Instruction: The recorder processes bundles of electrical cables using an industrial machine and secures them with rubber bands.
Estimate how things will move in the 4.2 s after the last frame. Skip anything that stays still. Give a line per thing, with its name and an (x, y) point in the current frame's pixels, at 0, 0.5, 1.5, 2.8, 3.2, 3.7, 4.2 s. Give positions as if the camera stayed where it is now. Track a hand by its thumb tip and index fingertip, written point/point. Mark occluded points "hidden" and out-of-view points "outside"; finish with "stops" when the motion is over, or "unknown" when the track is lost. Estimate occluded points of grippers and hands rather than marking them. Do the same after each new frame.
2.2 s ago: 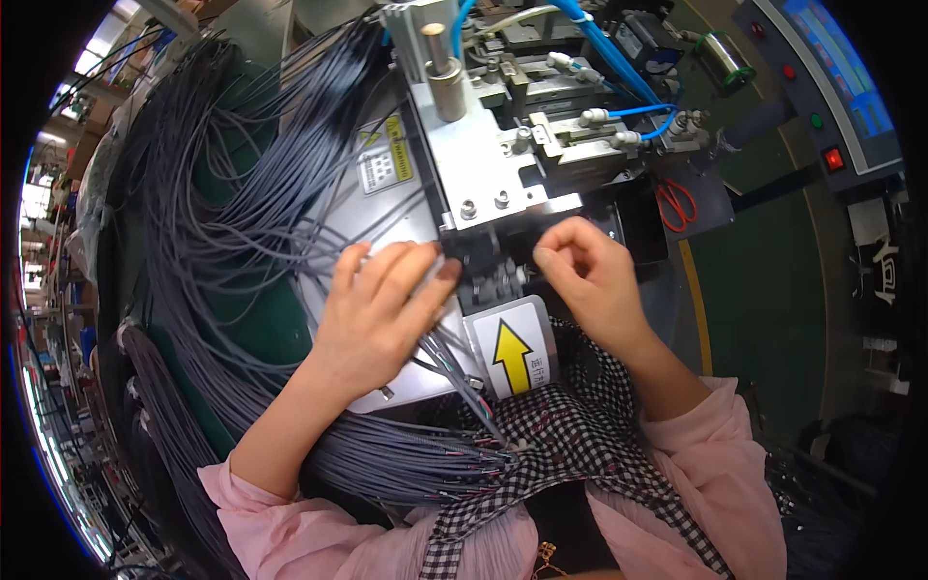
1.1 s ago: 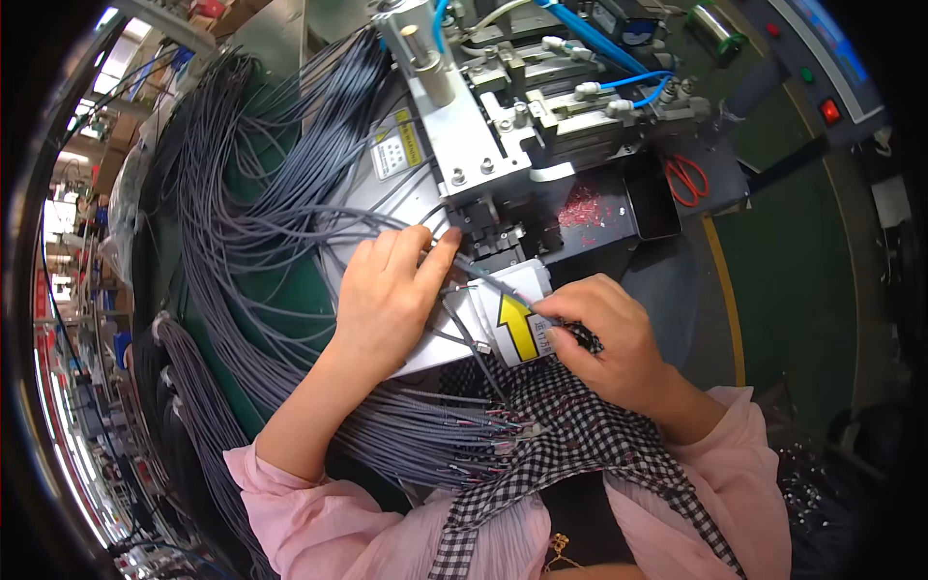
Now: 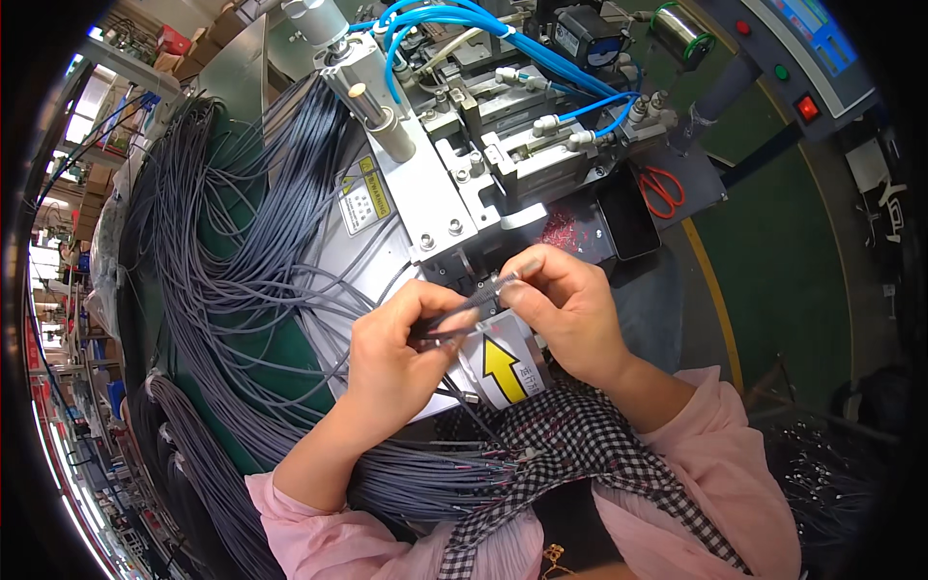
grey cable: (467, 303) (464, 291) (487, 291) (470, 292) hidden hidden hidden
grey cable: hidden hidden (518, 333) (455, 368) (480, 295) (498, 293) (479, 319)
left hand: (466, 307)/(457, 313) (469, 316)/(460, 317) (465, 323)/(472, 316) (423, 342)/(446, 300) (401, 334)/(388, 325) (466, 327)/(483, 286) (473, 333)/(466, 320)
right hand: (498, 294)/(497, 284) (501, 290)/(500, 284) (512, 284)/(516, 284) (506, 275)/(509, 283) (519, 287)/(510, 274) (538, 316)/(517, 290) (504, 321)/(498, 304)

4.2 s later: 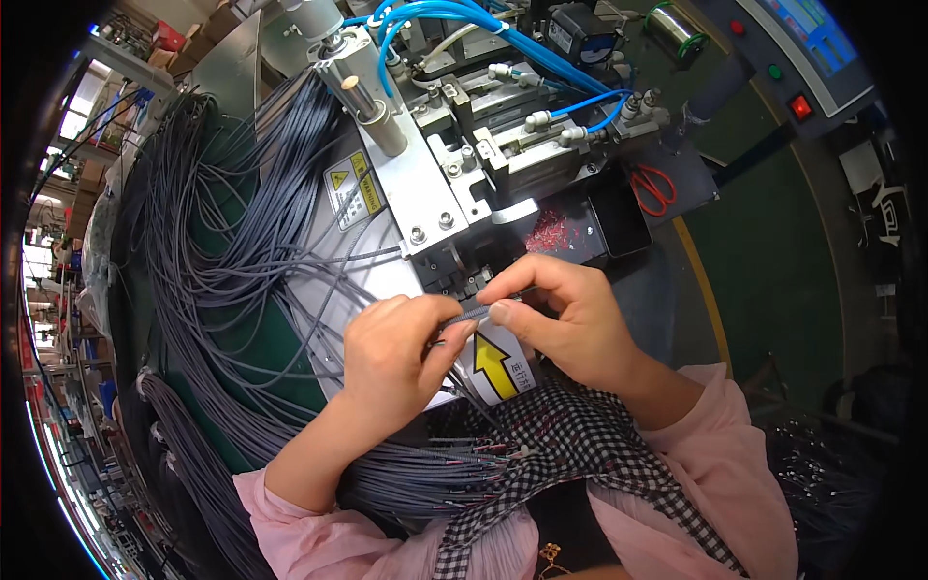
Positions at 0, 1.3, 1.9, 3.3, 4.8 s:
grey cable: (470, 313) (481, 311) (479, 295) (476, 280) hidden
grey cable: hidden (438, 354) (476, 365) (448, 368) (467, 291)
left hand: (463, 328)/(456, 314) (471, 323)/(461, 335) (467, 312)/(456, 316) (446, 306)/(450, 294) (452, 306)/(445, 302)
right hand: (495, 316)/(488, 298) (509, 294)/(505, 286) (509, 284)/(510, 287) (497, 260)/(498, 274) (495, 280)/(492, 272)

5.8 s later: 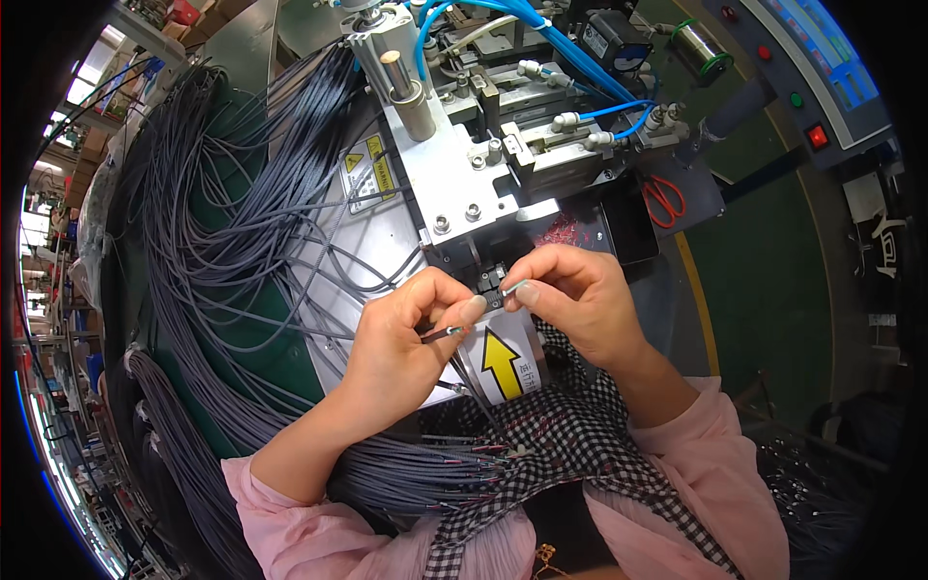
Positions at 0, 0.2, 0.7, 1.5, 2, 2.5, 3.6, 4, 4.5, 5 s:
grey cable: (493, 300) (490, 293) (496, 303) (493, 277) (495, 277) (497, 273) hidden hidden hidden hidden
grey cable: (438, 335) (439, 338) (452, 345) (497, 338) (499, 338) (501, 332) (438, 340) (483, 301) (492, 298) (498, 297)
left hand: (477, 307)/(464, 317) (478, 307)/(464, 317) (481, 314)/(463, 316) (486, 294)/(465, 308) (488, 294)/(467, 304) (487, 289)/(467, 303) (412, 297)/(419, 266) (461, 315)/(462, 303) (474, 310)/(464, 318) (477, 310)/(460, 311)
right hand: (516, 287)/(505, 282) (510, 285)/(501, 278) (519, 283)/(510, 286) (512, 276)/(521, 281) (514, 272)/(520, 277) (514, 268)/(517, 266) (501, 336)/(502, 318) (506, 299)/(502, 280) (512, 285)/(509, 277) (526, 284)/(523, 279)

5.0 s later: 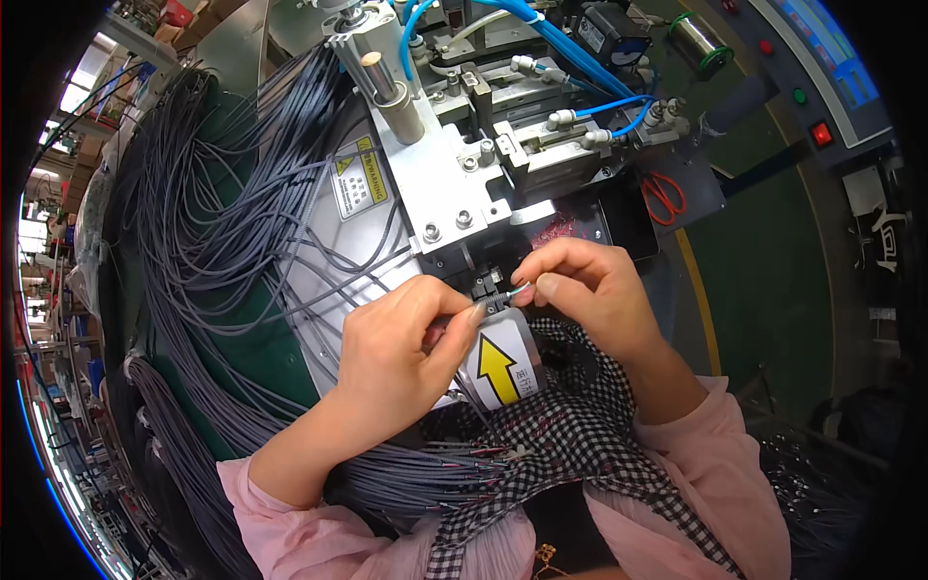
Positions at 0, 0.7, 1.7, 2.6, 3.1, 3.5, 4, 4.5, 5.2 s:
grey cable: (492, 302) (484, 280) (459, 287) hidden hidden hidden hidden hidden hidden
grey cable: hidden hidden (444, 361) (478, 299) (486, 296) (493, 308) (490, 291) (490, 278) (491, 274)
left hand: (470, 315)/(453, 317) (474, 298)/(457, 306) (410, 327)/(425, 301) (461, 333)/(450, 331) (472, 312)/(473, 329) (478, 321)/(470, 333) (475, 308)/(456, 315) (482, 296)/(463, 310) (475, 300)/(460, 304)
right hand: (520, 288)/(518, 282) (506, 271)/(508, 266) (501, 275)/(503, 282) (506, 306)/(499, 291) (509, 278)/(507, 272) (519, 297)/(515, 292) (512, 282)/(512, 282) (507, 273)/(511, 276) (508, 268)/(509, 271)

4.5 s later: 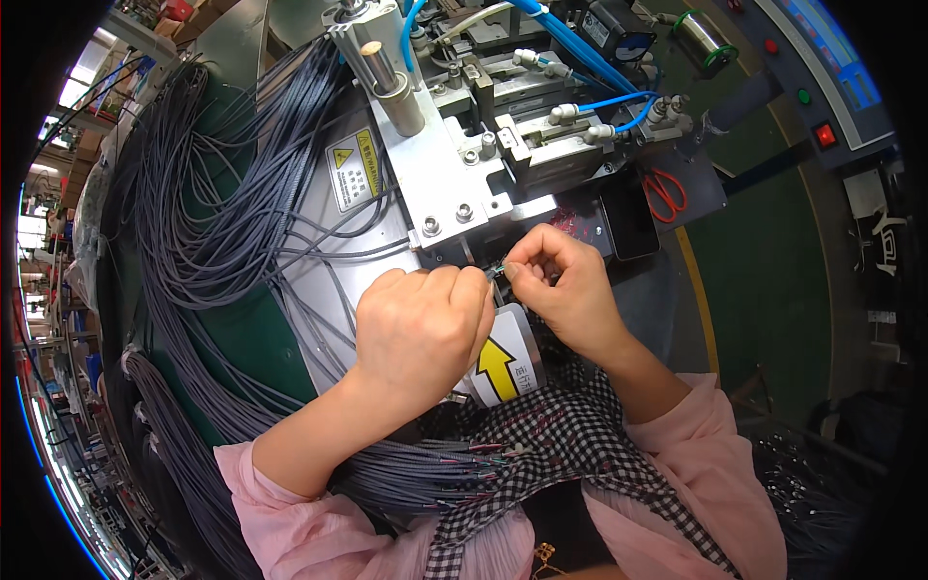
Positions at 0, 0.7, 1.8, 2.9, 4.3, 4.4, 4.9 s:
red-handled scissors: (664, 194) (664, 194) (664, 194) (664, 218) (514, 344) (511, 343) (507, 345)
left hand: (482, 292)/(462, 306) (475, 296)/(459, 300) (468, 395)/(493, 389) (540, 422)/(555, 397) (524, 387)/(493, 358) (518, 384)/(489, 358) (513, 383)/(480, 364)
right hand: (507, 269)/(512, 272) (508, 264)/(509, 267) (530, 384)/(511, 372) (673, 237)/(674, 227) (601, 332)/(581, 296) (600, 333)/(578, 297) (599, 337)/(574, 302)

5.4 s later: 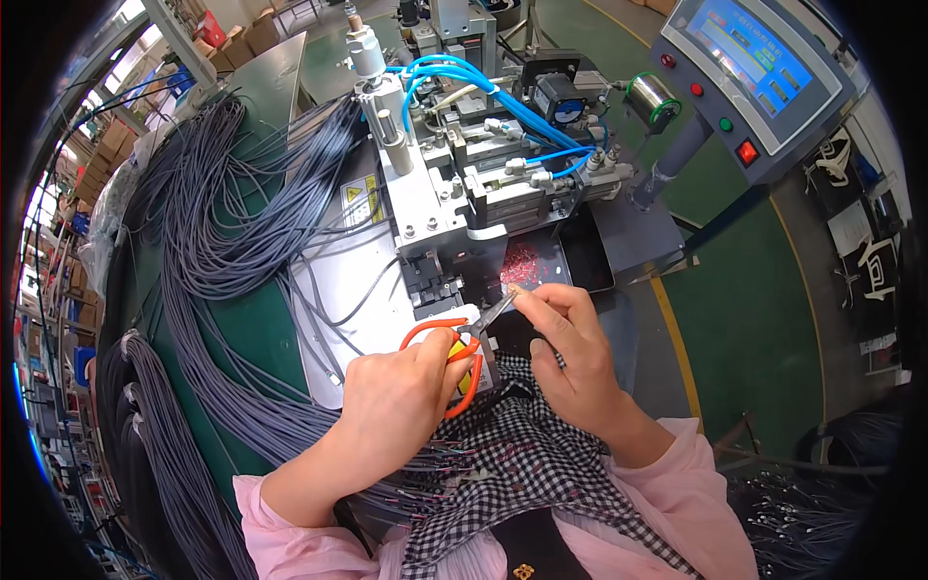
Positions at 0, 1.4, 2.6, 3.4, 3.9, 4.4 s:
red-handled scissors: (465, 339) (475, 354) (481, 362) (474, 358) (467, 356) (467, 355)
left hand: (471, 365)/(443, 350) (484, 408)/(444, 350) (469, 399)/(436, 367) (468, 389)/(433, 367) (471, 386)/(431, 371) (471, 383)/(429, 372)
right hand: (542, 341)/(517, 292) (554, 348)/(512, 333) (548, 355)/(517, 339) (537, 365)/(513, 332) (531, 368)/(509, 330) (530, 369)/(507, 323)

